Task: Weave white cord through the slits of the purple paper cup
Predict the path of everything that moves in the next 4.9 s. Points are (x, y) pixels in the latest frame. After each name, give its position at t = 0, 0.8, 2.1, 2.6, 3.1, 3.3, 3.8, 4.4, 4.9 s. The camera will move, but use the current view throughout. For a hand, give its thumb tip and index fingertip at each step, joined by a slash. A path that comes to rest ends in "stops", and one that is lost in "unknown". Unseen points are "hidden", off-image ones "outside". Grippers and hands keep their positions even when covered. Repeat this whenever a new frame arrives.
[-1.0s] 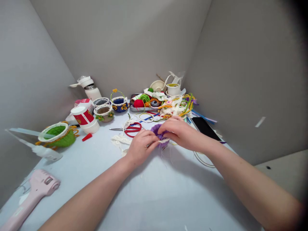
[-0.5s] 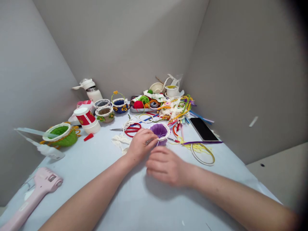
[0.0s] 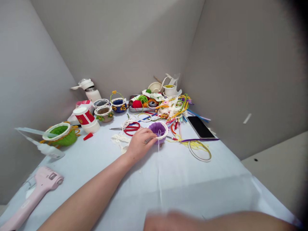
thin white cord: (159, 173) (154, 156) (162, 156) (163, 156) stops
right hand: (149, 211)/(153, 214) (155, 174)/(158, 175) (165, 140)/(162, 139) (163, 141)/(159, 140) (164, 141)/(162, 138) (170, 139)/(167, 135) (168, 141)/(164, 142) (167, 142)/(163, 142) (165, 143)/(162, 143)

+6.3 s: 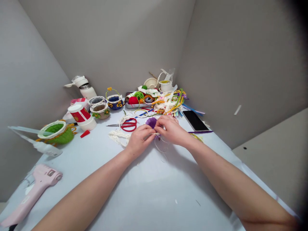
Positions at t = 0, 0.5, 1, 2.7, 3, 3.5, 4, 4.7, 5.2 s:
thin white cord: (159, 149) (175, 113) (171, 116) hidden hidden hidden hidden (174, 148) (175, 149)
right hand: (155, 128)/(156, 131) (203, 73)/(201, 84) (185, 108)/(184, 105) unknown

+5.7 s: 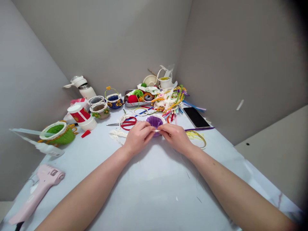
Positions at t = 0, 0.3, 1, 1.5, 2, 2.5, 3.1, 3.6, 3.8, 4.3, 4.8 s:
thin white cord: (176, 149) (178, 150) (179, 150) (177, 144) (169, 139) (168, 138) (167, 138) (165, 135) stops
right hand: (160, 131)/(156, 131) (160, 131)/(155, 131) (160, 132)/(158, 131) (171, 123)/(166, 122) (164, 123)/(161, 126) (163, 127)/(161, 129) (162, 128)/(160, 131) (165, 122)/(159, 127) (163, 124)/(159, 129) (162, 124)/(159, 130) (158, 124)/(158, 132)

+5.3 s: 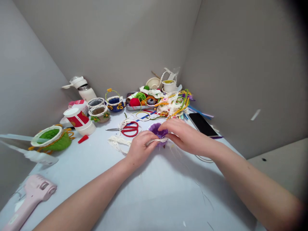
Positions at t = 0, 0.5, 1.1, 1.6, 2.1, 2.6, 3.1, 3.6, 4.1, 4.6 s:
thin white cord: (172, 150) (159, 148) (160, 181) (156, 155) (157, 172) (165, 155) stops
right hand: (167, 135)/(159, 136) (152, 178)/(152, 183) (157, 173)/(162, 172) (153, 166)/(155, 170) outside (170, 220)/(169, 218) (164, 142)/(161, 140) stops

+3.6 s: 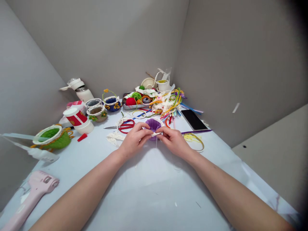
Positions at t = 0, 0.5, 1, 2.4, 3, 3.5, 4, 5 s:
right hand: (158, 135)/(156, 135) (159, 136)/(157, 133) (158, 136)/(156, 132) (163, 134)/(160, 135) (162, 137)/(159, 138) (158, 135)/(160, 133) (158, 128)/(157, 130) unknown

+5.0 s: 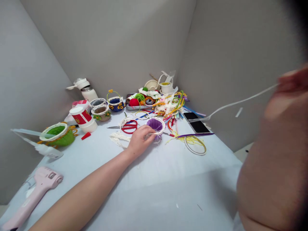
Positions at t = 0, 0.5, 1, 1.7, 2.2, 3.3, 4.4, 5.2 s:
thin white cord: (159, 142) (158, 141) (193, 112) (176, 126) (160, 134) stops

